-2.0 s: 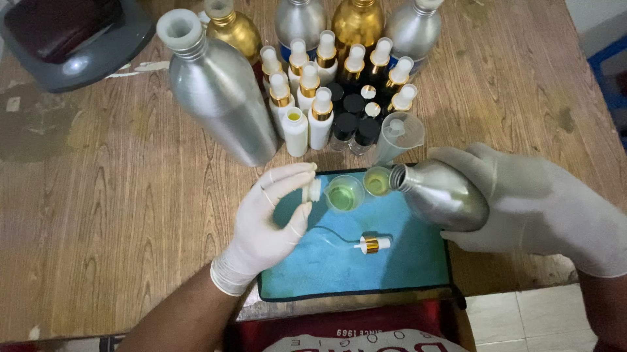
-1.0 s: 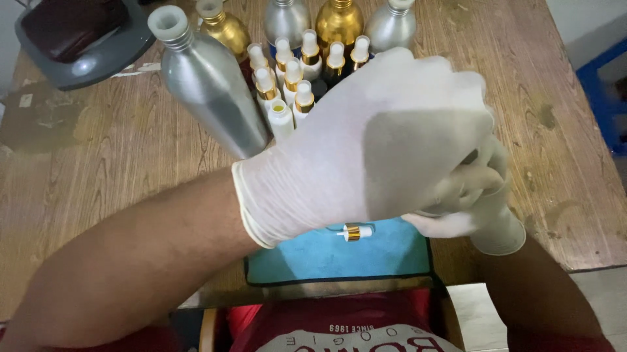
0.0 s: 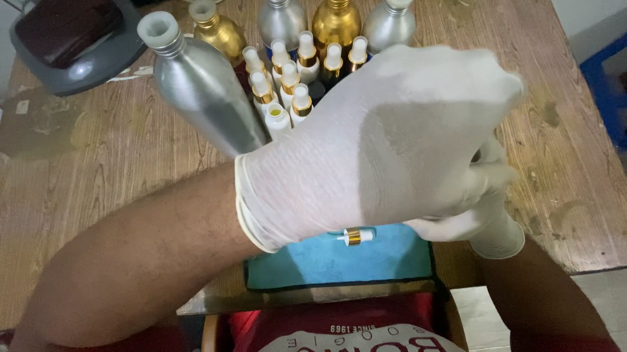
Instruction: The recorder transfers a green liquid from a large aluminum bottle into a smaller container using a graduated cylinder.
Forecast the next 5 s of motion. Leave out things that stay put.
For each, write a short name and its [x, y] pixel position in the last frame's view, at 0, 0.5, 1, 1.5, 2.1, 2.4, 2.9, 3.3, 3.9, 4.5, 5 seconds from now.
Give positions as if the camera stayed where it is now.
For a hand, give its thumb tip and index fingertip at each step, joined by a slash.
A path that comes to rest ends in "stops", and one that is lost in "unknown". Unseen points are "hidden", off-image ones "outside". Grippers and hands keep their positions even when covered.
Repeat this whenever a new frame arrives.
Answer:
large aluminum bottle: [441, 210] [442, 205] [441, 209] [442, 209] [443, 205] [446, 184] [494, 84] [450, 79] [445, 72] stops
white plastic bottle cap: [482, 154] [476, 149] [476, 153] [469, 156] [473, 153] [498, 165] [580, 15] [504, 16] [496, 8] stops
left hand: [505, 167]/[501, 98] [473, 174]/[510, 85] [485, 160]/[549, 79] [472, 162]/[517, 113] [465, 170]/[519, 101] [461, 238]/[492, 108] [308, 204]/[302, 165] [315, 207]/[313, 163] [322, 208]/[322, 161] [323, 212]/[325, 161] [321, 215]/[326, 164]
right hand: [401, 217]/[423, 150] [410, 219]/[425, 150] [403, 214]/[421, 153] [406, 210]/[418, 151] [398, 211]/[429, 142] [465, 178]/[522, 103] [458, 112]/[558, 50] [419, 102]/[500, 40] [409, 97]/[496, 38] [490, 172]/[480, 131] [411, 182]/[396, 184]

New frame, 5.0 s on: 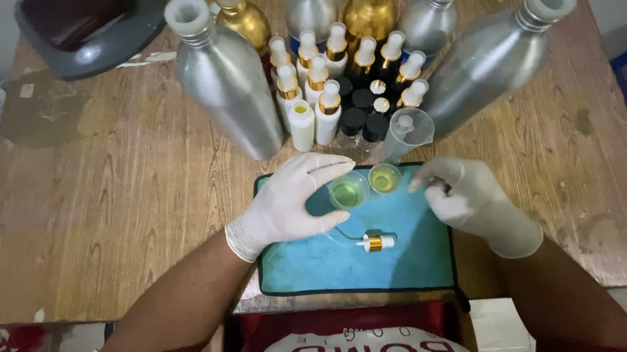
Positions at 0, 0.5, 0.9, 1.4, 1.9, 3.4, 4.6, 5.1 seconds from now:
small clear measuring cylinder: [384, 179] [384, 179] [384, 178] [384, 181] [378, 184] [372, 183] stops
right hand: [433, 187]/[417, 188] [392, 202]/[389, 170] [380, 197]/[380, 173] [381, 196]/[381, 178] [382, 199]/[378, 176] [385, 197]/[379, 171] stops

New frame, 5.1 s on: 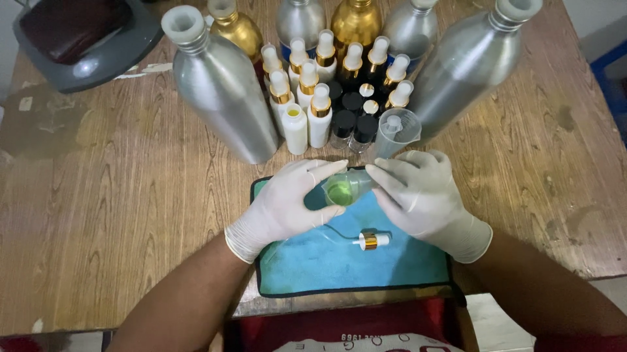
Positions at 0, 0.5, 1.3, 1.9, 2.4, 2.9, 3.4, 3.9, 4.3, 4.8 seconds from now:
large aluminum bottle: [225, 96] [225, 96] [225, 96] [194, 104] [277, 168] [277, 160] [288, 163] stops
white plastic bottle cap: [182, 22] [182, 22] [182, 22] [122, 28] [272, 129] [268, 118] [273, 134] [275, 122] stops
small clear measuring cylinder: [361, 181] [382, 175] [390, 174] stops
left hand: [340, 214]/[342, 162] [332, 210]/[331, 156] [261, 128]/[152, 81] [238, 142]/[182, 88] [282, 213]/[274, 131] [268, 213]/[255, 97] [263, 159]/[287, 100] [265, 147]/[285, 90] [275, 155]/[275, 56] [281, 156]/[269, 62]
right hand: [378, 192]/[370, 168] [381, 193]/[379, 168] [382, 196]/[383, 171] [400, 206]/[420, 197] [417, 223]/[417, 187] [282, 202]/[266, 100] [287, 209]/[273, 114] [286, 209]/[273, 110] [289, 207]/[281, 105] [287, 209]/[268, 102]

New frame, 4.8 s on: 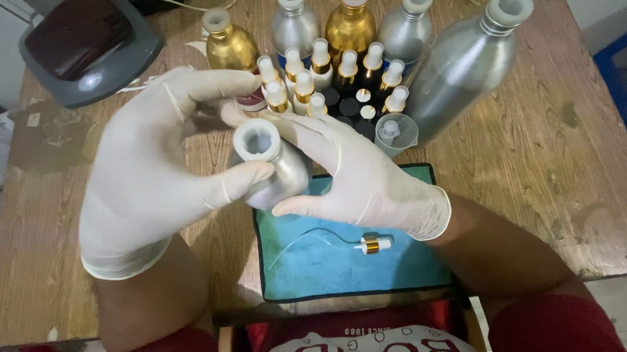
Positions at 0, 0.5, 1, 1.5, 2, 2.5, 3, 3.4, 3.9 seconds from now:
large aluminum bottle: [275, 174] [274, 173] [272, 174] [274, 175] [260, 175] [260, 175] [266, 174] stops
white plastic bottle cap: [257, 140] [255, 140] [253, 140] [248, 135] [321, 179] [413, 192] [404, 187] stops
left hand: [268, 171]/[253, 81] [258, 170]/[251, 83] [250, 173]/[257, 92] [268, 167]/[255, 100] [311, 203]/[322, 185] [314, 246]/[271, 99] [280, 228]/[217, 124] [291, 229]/[232, 131] [300, 222]/[255, 136]
right hand: [280, 219]/[256, 117] [279, 220]/[264, 120] [277, 220]/[259, 119] [279, 217]/[270, 114] [327, 216]/[318, 149] [426, 212]/[417, 183] [397, 198]/[395, 182] [393, 203]/[389, 166] [381, 199]/[376, 179]

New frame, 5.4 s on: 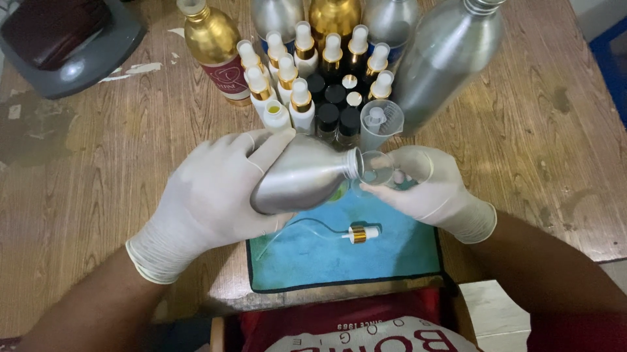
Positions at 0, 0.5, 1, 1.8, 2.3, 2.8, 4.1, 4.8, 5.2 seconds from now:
large aluminum bottle: [274, 178] [265, 176] [260, 175] [257, 172] [258, 173] [268, 175] [252, 172] stops
small clear measuring cylinder: [375, 168] [374, 170] [372, 169] [372, 169] [371, 169] [370, 169] [347, 178] [364, 170] [368, 170]
left hand: [294, 212]/[290, 128] [291, 211]/[295, 130] [280, 213]/[295, 131] [276, 208]/[297, 129] [277, 208]/[299, 129] [290, 211]/[297, 127] [283, 216]/[243, 132] [281, 219]/[241, 129] [278, 221]/[241, 131]
right hand: [368, 191]/[369, 167] [367, 193]/[371, 169] [366, 193]/[368, 170] [366, 192]/[369, 169] [364, 191]/[370, 170] [364, 191]/[369, 172] [373, 187]/[348, 170] [362, 182]/[360, 170] [375, 189]/[369, 163]

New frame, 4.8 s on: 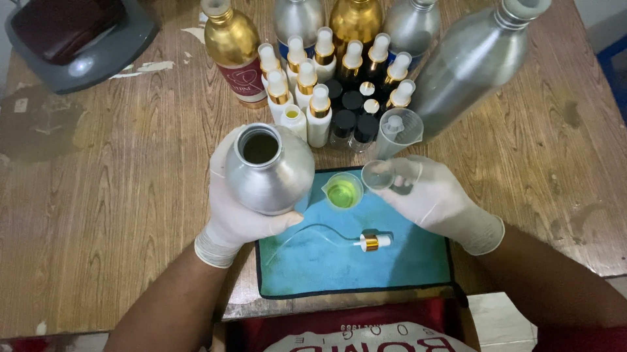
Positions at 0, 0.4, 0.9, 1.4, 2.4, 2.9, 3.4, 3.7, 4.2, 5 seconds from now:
large aluminum bottle: [270, 174] [270, 176] [270, 173] [273, 173] [267, 183] [264, 187] [268, 188] [275, 195] [272, 196] [269, 194]
white plastic bottle cap: [401, 182] [401, 182] [407, 187] [449, 201] [261, 148] [255, 155] [266, 159] [274, 171] [271, 167] [267, 166]
left hand: [297, 222]/[260, 131] [295, 224]/[260, 134] [297, 223]/[258, 133] [297, 226]/[251, 133] [300, 227]/[256, 129] [299, 227]/[274, 142] [300, 230]/[276, 144] [296, 231]/[280, 141] [298, 237]/[276, 142] [300, 235]/[277, 142]
right hand: [374, 188]/[372, 175] [388, 195]/[382, 169] [398, 191]/[402, 189] [458, 220]/[433, 190] [269, 171]/[257, 125] [270, 183]/[245, 141] [267, 190]/[233, 117] [254, 231]/[240, 124] [257, 208]/[233, 110] [269, 192]/[232, 130]

